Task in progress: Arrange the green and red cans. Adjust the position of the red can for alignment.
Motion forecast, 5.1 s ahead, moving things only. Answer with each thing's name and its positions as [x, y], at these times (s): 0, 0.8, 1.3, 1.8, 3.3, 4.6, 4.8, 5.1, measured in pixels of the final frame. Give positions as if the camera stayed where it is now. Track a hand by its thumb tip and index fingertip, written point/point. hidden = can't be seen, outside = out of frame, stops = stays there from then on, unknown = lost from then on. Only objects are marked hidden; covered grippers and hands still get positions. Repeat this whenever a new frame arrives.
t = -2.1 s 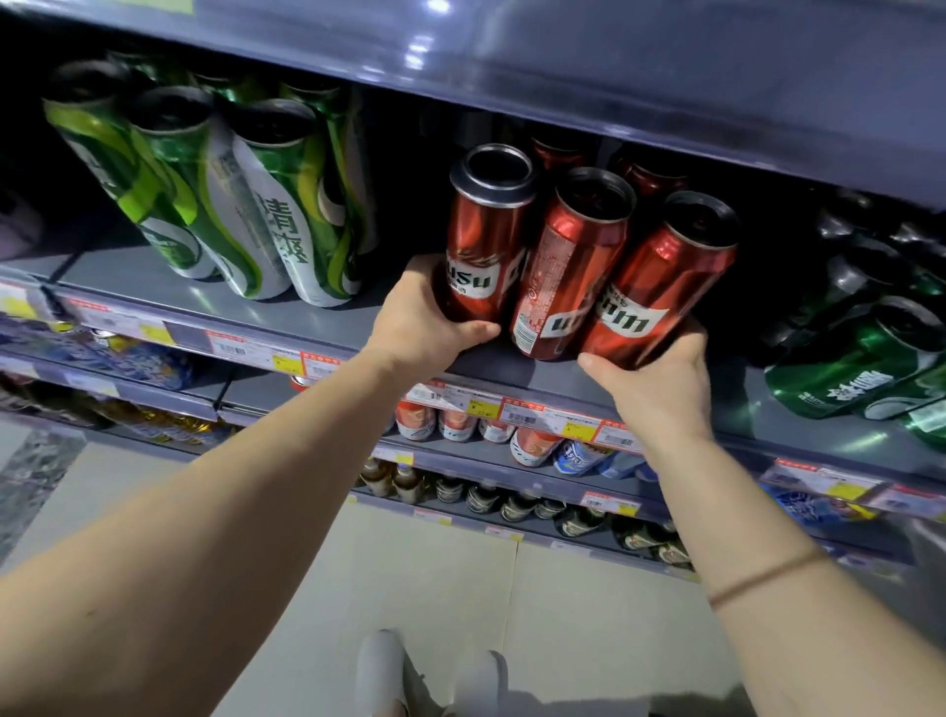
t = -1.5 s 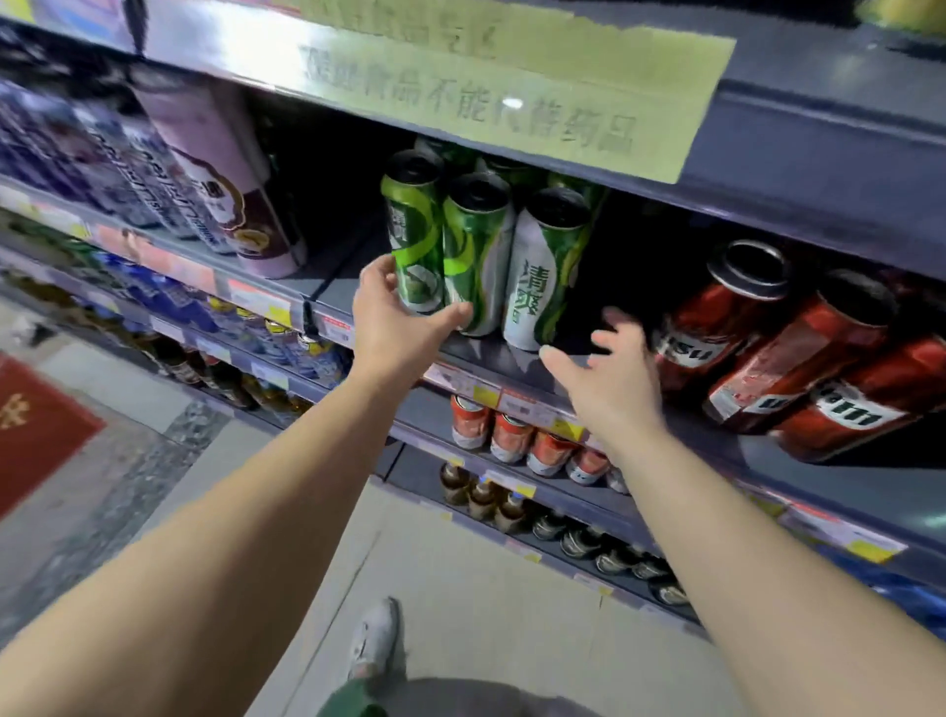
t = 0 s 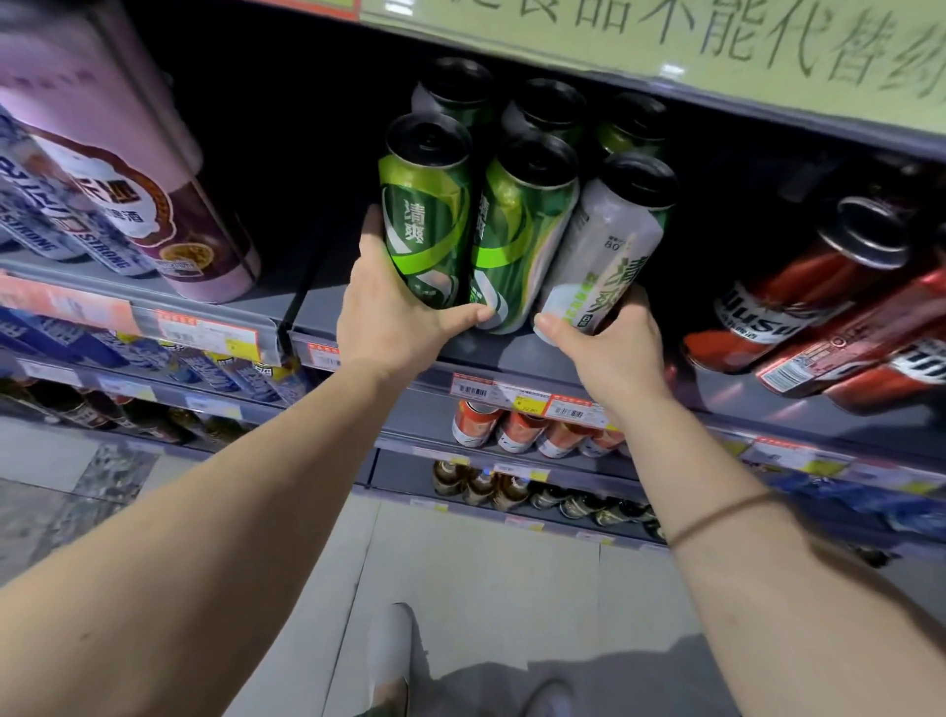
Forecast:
red can with wide silver rim: [791, 293] [791, 293] [791, 293] [791, 293] [791, 293] [780, 287] [770, 282] [767, 282]
tall green and white can: [520, 234] [520, 234] [522, 237] [520, 231] [518, 234] [494, 238] stops
tall green and white can: [606, 248] [605, 255] [607, 256] [605, 249] [606, 258] [588, 264] stops
left hand: [493, 309]/[407, 245] [461, 303]/[402, 272] [547, 367]/[478, 283] [545, 398]/[499, 307] [525, 382]/[503, 315] [744, 359]/[673, 291] [737, 376]/[707, 308] [747, 366]/[704, 322]
right hand: [538, 316]/[581, 304] [538, 321]/[592, 303] [543, 326]/[594, 321] [531, 315]/[588, 301] [553, 324]/[595, 306] outside outside [916, 287]/[917, 245]

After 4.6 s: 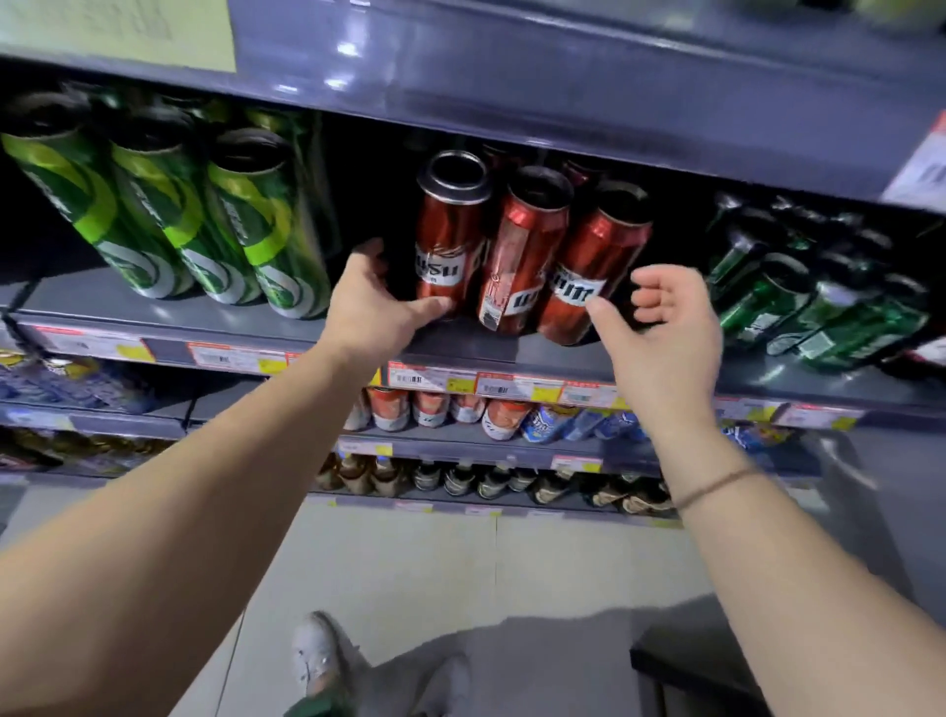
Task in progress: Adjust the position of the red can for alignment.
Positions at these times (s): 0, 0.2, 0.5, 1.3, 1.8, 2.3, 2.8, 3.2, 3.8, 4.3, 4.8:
red can with wide silver rim: [448, 234] [447, 231] [451, 233] [452, 236] [449, 233] [454, 233] [451, 230] [447, 229] [440, 230] [444, 261] [444, 261]
left hand: [445, 302]/[390, 250] [453, 319]/[429, 263] [463, 310]/[435, 277] [465, 309]/[416, 269] [465, 306]/[411, 265] [470, 305]/[409, 266] [473, 304]/[408, 274] [468, 305]/[405, 270] [463, 306]/[408, 272] [584, 335]/[538, 301] [743, 362]/[686, 303]
right hand: [588, 296]/[630, 281] [539, 242]/[578, 183] [494, 216]/[526, 187] [530, 229]/[539, 150] [520, 229]/[540, 148] [544, 219]/[536, 152] [563, 225]/[602, 151] [602, 230]/[611, 178] [604, 234]/[620, 214] [690, 295]/[704, 257] [891, 307]/[912, 313]

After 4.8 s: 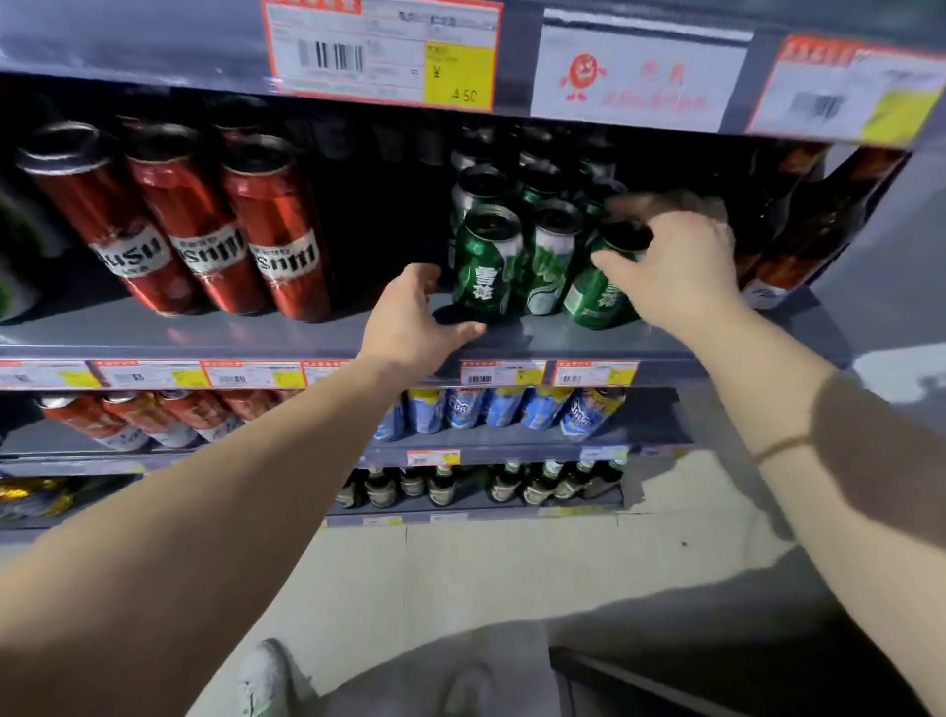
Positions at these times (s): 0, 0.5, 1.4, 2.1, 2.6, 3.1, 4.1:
left hand: [484, 325]/[434, 271] [497, 307]/[450, 280] [489, 310]/[443, 279] [492, 310]/[450, 287] [491, 311]/[447, 287] [491, 310]/[448, 287] [483, 315]/[441, 293]
right hand: [594, 247]/[628, 253] [537, 269]/[566, 212] [524, 267]/[549, 198] [591, 212]/[612, 186] [596, 264]/[621, 194] [584, 311]/[616, 303] [547, 311]/[615, 299]

